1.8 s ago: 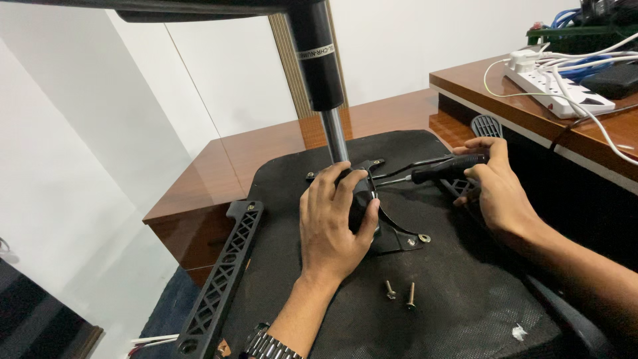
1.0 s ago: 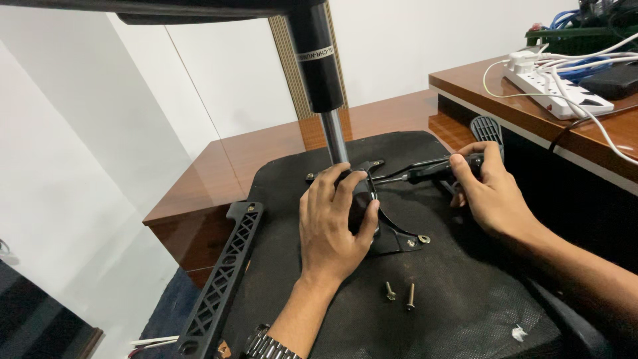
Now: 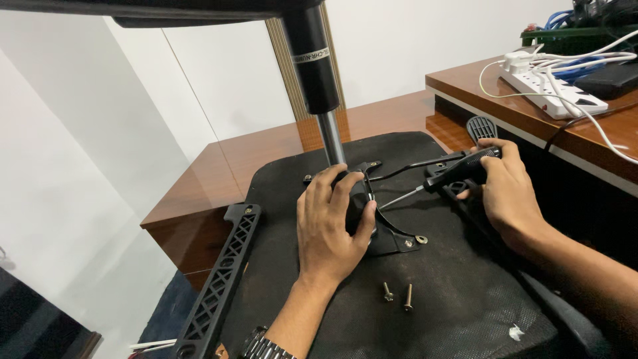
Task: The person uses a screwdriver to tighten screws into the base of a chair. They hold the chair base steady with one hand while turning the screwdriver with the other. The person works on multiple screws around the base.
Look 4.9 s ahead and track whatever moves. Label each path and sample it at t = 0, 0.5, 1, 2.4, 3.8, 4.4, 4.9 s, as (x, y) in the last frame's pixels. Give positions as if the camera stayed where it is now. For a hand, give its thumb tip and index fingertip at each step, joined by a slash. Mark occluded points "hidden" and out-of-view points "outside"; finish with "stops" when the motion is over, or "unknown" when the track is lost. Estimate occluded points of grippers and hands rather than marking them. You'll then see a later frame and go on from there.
black-handled screwdriver: (446, 177) (445, 180) (444, 179) (447, 181) (456, 160) (442, 150) (441, 147)
left hand: (374, 204)/(358, 176) (374, 205)/(358, 176) (373, 205)/(357, 175) (376, 205)/(355, 171) (379, 208)/(340, 184) stops
right hand: (487, 158)/(480, 142) (489, 163)/(478, 148) (478, 154)/(481, 160) (483, 155)/(489, 162) (497, 137)/(512, 137) (475, 120)/(481, 126) (475, 126)/(481, 116)

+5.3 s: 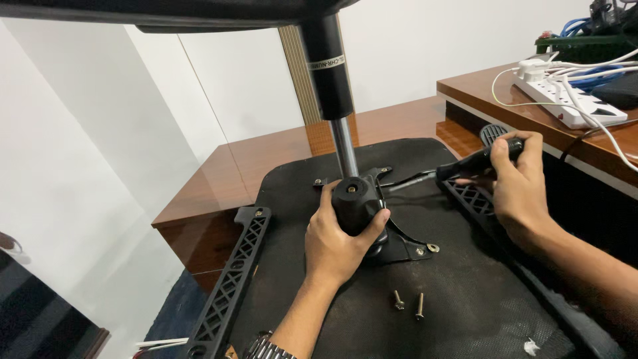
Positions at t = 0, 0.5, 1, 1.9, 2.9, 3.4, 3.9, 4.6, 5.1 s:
black-handled screwdriver: (459, 169) (449, 175) (450, 172) (448, 180) (450, 183) (449, 183) (451, 182) (452, 183) (452, 178)
brass washer: (433, 247) (433, 247) (433, 247) (433, 247) (435, 258) hidden hidden hidden (452, 220)
left hand: (392, 214)/(351, 187) (386, 210)/(367, 174) (425, 245)/(432, 206) (442, 287)/(440, 259) (432, 269)/(432, 260) (466, 253)/(479, 254) (463, 247)/(469, 249) (445, 211)/(445, 214) (436, 219)/(443, 206)
right hand: (501, 140)/(500, 144) (482, 153)/(478, 155) (478, 159)/(484, 161) (480, 170)/(485, 167) (481, 169)/(484, 166) (480, 170)/(485, 166) (480, 170)/(485, 167) (482, 170)/(485, 166) (481, 165)/(489, 155)

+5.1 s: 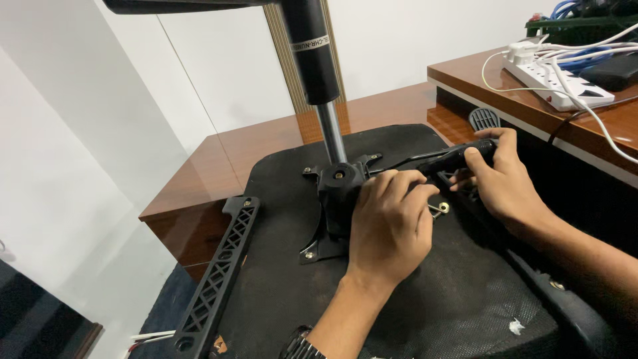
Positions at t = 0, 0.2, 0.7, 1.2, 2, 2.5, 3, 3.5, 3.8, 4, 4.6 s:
left hand: (425, 204)/(432, 191) (387, 189)/(395, 165) (369, 188)/(357, 166) (370, 188)/(359, 170) (371, 187)/(360, 169) stops
right hand: (470, 149)/(479, 139) (468, 148)/(473, 151) (469, 148)/(474, 152) (462, 149)/(468, 152) (468, 153)/(462, 144) (466, 153)/(460, 147) (461, 146)/(460, 154) (465, 148)/(462, 150) (460, 148)/(456, 149) (472, 140)/(465, 142) (479, 140)/(485, 133)

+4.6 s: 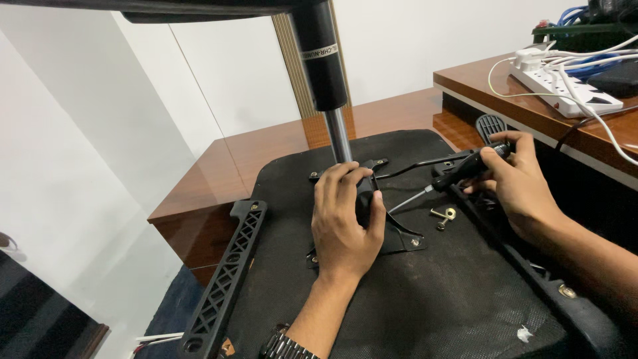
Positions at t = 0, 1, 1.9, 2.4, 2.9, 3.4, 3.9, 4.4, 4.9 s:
right hand: (488, 150)/(493, 143) (480, 153)/(492, 161) (500, 158)/(481, 149) (487, 156)/(488, 145) (495, 157)/(485, 148) (478, 155)/(486, 159) (483, 153)/(483, 158) (482, 159)/(485, 164) (479, 158)/(486, 160)

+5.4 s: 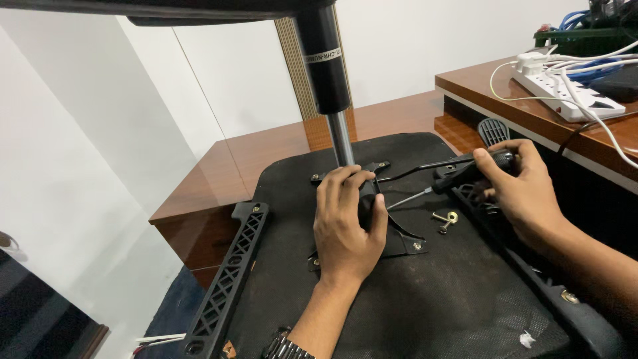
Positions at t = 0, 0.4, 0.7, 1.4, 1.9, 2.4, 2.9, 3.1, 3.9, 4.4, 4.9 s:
right hand: (481, 157)/(491, 156) (495, 158)/(492, 144) (492, 156)/(490, 157) (495, 159)/(489, 148) (492, 158)/(488, 146) (499, 160)/(489, 148) (498, 159)/(485, 156) (486, 155)/(486, 148) (483, 156)/(484, 165) (480, 156)/(482, 159) (486, 158)/(487, 154)

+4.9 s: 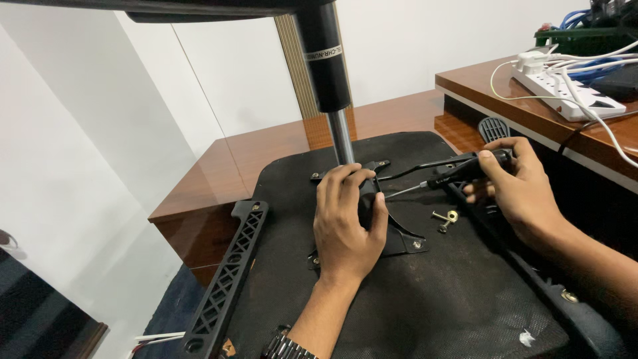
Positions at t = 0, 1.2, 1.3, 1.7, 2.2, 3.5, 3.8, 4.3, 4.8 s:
right hand: (487, 157)/(488, 152) (491, 159)/(482, 156) (492, 156)/(480, 148) (488, 156)/(474, 149) (485, 157)/(475, 148) (482, 165)/(474, 152) (479, 163)/(480, 167) (481, 172)/(474, 161) (482, 161)/(489, 157)

